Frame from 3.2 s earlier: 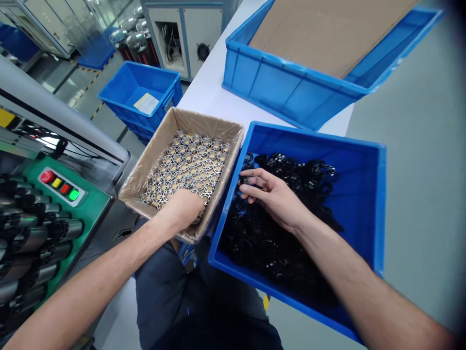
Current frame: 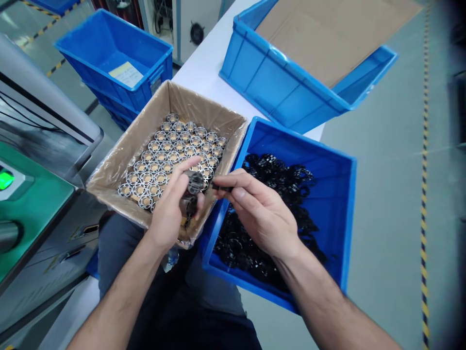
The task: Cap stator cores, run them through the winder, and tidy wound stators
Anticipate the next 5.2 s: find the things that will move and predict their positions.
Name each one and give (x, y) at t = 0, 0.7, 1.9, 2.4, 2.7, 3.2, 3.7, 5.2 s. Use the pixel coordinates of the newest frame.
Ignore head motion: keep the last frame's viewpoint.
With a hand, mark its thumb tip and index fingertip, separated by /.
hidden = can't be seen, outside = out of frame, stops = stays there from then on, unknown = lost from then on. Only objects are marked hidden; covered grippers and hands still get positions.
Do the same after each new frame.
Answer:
steel stator core: (194, 182) (199, 191) (201, 197) (187, 168) (187, 164) stops
steel stator core: (190, 205) (195, 211) (196, 215) (193, 206) (191, 201) (188, 194) (186, 190) (206, 198)
black plastic end cap: (222, 188) (208, 191) (209, 196) (194, 174) (187, 162) stops
left hand: (191, 168)/(202, 165) (196, 172)/(214, 181) (203, 175)/(215, 202) (211, 173)/(193, 154) (225, 184)/(213, 167) (198, 182)/(194, 169) (185, 154)/(201, 189) (203, 183)/(218, 181)
right hand: (229, 190)/(209, 184) (204, 207)/(207, 174) (207, 210)/(208, 196) (244, 238)/(236, 231) (240, 263)/(219, 260) (242, 241)/(234, 239) (229, 234)/(221, 232) (213, 213)/(217, 187)

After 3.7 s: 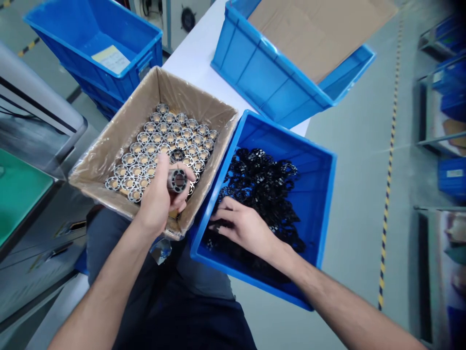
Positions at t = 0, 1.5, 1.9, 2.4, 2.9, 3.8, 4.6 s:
steel stator core: (177, 181) (196, 188) (196, 193) (188, 178) (201, 187) (199, 178) (176, 132)
black plastic end cap: hidden (204, 188) (203, 193) (195, 178) (194, 178) (190, 179) hidden
black plastic end cap: hidden (218, 202) (217, 206) (232, 192) (210, 187) (210, 179) (176, 131)
left hand: (176, 143)/(192, 180) (194, 173)/(209, 172) (194, 174)/(214, 173) (198, 165)/(199, 157) (198, 172)/(211, 178) (210, 169)/(207, 168) (161, 199)/(166, 200)
right hand: (220, 225)/(213, 223) (204, 203)/(208, 177) (205, 204)/(207, 184) (220, 200)/(238, 191) (204, 206)/(215, 185) (213, 195)/(214, 177) (212, 233)/(208, 221)

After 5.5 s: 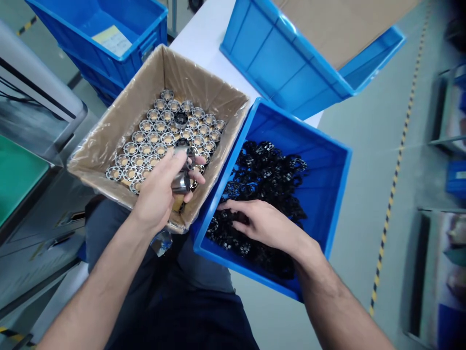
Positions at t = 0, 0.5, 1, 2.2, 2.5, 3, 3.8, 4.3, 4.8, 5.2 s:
steel stator core: (183, 159) (197, 180) (197, 183) (174, 169) (192, 174) (198, 177) (193, 130) (218, 122) stops
steel stator core: (181, 183) (190, 202) (189, 203) (179, 191) (185, 195) (188, 198) (186, 190) (186, 187) (184, 177) (183, 177)
black plastic end cap: hidden (226, 189) (204, 181) hidden hidden hidden hidden hidden hidden hidden
black plastic end cap: hidden (236, 167) (215, 160) (212, 176) (208, 177) (207, 177) (188, 137) (221, 125) stops
left hand: (194, 151)/(191, 159) (195, 162)/(209, 167) (194, 168)/(208, 154) (179, 142)/(188, 144) (190, 151)/(202, 168) (195, 156)/(210, 163) (211, 136)/(195, 93) (206, 158)/(199, 149) (184, 137)/(202, 175) (184, 135)/(197, 178)
right hand: (237, 222)/(218, 209) (225, 194)/(230, 195) (208, 176)/(204, 174) (199, 192)/(210, 162) (196, 194)/(211, 164) (194, 195)/(205, 166) (221, 214)/(221, 205) (205, 238)/(203, 225) (230, 215)/(225, 213) (226, 243)/(219, 238)

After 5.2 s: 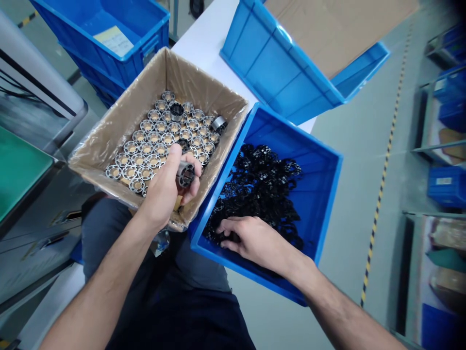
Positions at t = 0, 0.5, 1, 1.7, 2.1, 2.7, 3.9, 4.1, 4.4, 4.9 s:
steel stator core: (185, 175) (195, 179) (200, 181) (200, 182) (201, 180) (185, 169) (196, 178) (195, 136) (193, 111) (193, 111)
black plastic end cap: hidden (247, 202) (232, 189) (208, 181) (208, 185) (190, 171) (187, 178) (189, 135) hidden hidden
black plastic end cap: hidden (263, 208) (270, 200) (241, 192) (242, 197) (221, 179) (207, 178) (199, 148) (190, 113) (190, 113)
left hand: (188, 134)/(198, 177) (195, 152)/(205, 178) (200, 160)/(211, 178) (199, 166)/(214, 167) (204, 159)/(212, 176) (195, 147)/(196, 155) (223, 180)/(219, 167) (212, 150)/(205, 133) (173, 164)/(169, 146) (166, 182)/(157, 184)
right hand: (223, 242)/(217, 238) (240, 206)/(234, 200) (237, 188)/(234, 183) (214, 177)/(208, 179) (230, 164)/(219, 165) (222, 188)/(227, 169) (199, 195)/(208, 163) (226, 187)/(228, 178) (220, 232)/(212, 210) (229, 225)/(217, 203)

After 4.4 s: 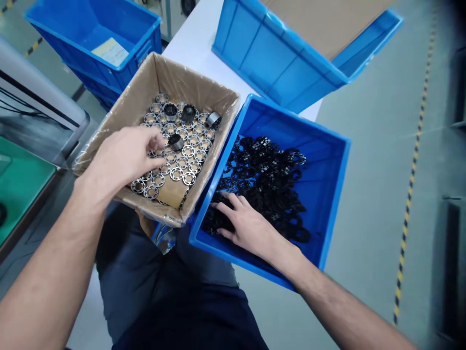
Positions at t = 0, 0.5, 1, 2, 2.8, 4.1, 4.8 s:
steel stator core: hidden hidden (178, 141) (194, 172) (193, 181) (186, 172) (190, 175)
steel stator core: hidden hidden (184, 160) (179, 183) (184, 199) (179, 192) (182, 195)
black plastic end cap: hidden hidden (247, 197) (205, 174) (198, 180) hidden hidden
black plastic end cap: hidden hidden hidden (229, 169) (229, 187) (201, 173) (200, 175)
left hand: (170, 163)/(165, 146) (166, 181)/(156, 184) (188, 158)/(185, 146) (217, 194)/(196, 185) (185, 163)/(200, 158) (183, 151)/(196, 166) (189, 160)/(198, 165)
right hand: (222, 228)/(214, 206) (231, 220)/(219, 199) (232, 199)/(232, 192) (202, 170)/(201, 164) (204, 172)/(192, 176) (201, 176)/(213, 176) (189, 189)/(194, 167)

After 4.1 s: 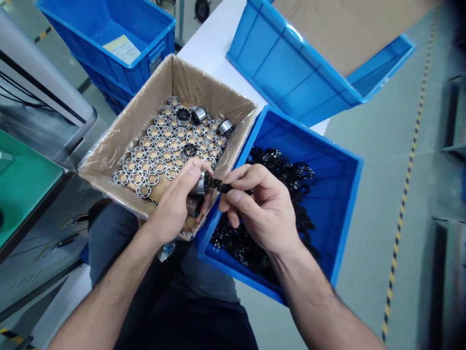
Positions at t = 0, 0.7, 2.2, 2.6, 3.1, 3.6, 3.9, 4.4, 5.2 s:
steel stator core: (199, 182) (204, 186) (191, 124) stops
steel stator core: (194, 205) (197, 209) (204, 186) (212, 189) (210, 187) (212, 191) (210, 190) (199, 185) (215, 191)
black plastic end cap: (218, 185) (214, 186) (190, 129) stops
black plastic end cap: hidden hidden hidden (256, 208) (225, 187) (221, 191) (220, 191) (200, 194) hidden
black plastic end cap: hidden hidden hidden (289, 214) (261, 199) (256, 202) (252, 202) (259, 193) (224, 193)
left hand: (202, 161)/(213, 177) (208, 172)/(214, 176) (212, 161)/(216, 184) (214, 173)/(220, 184) (205, 174)/(221, 172) (212, 176)/(229, 178) (210, 171)/(227, 176) (212, 159)/(208, 181) (214, 174)/(228, 175)
right hand: (224, 191)/(233, 191) (205, 203)/(212, 179) (245, 217)/(237, 209) (242, 216)/(259, 213) (214, 206)/(226, 179) (212, 206)/(221, 184) (208, 209)/(220, 185) (263, 177)/(242, 184) (228, 190)/(228, 186)

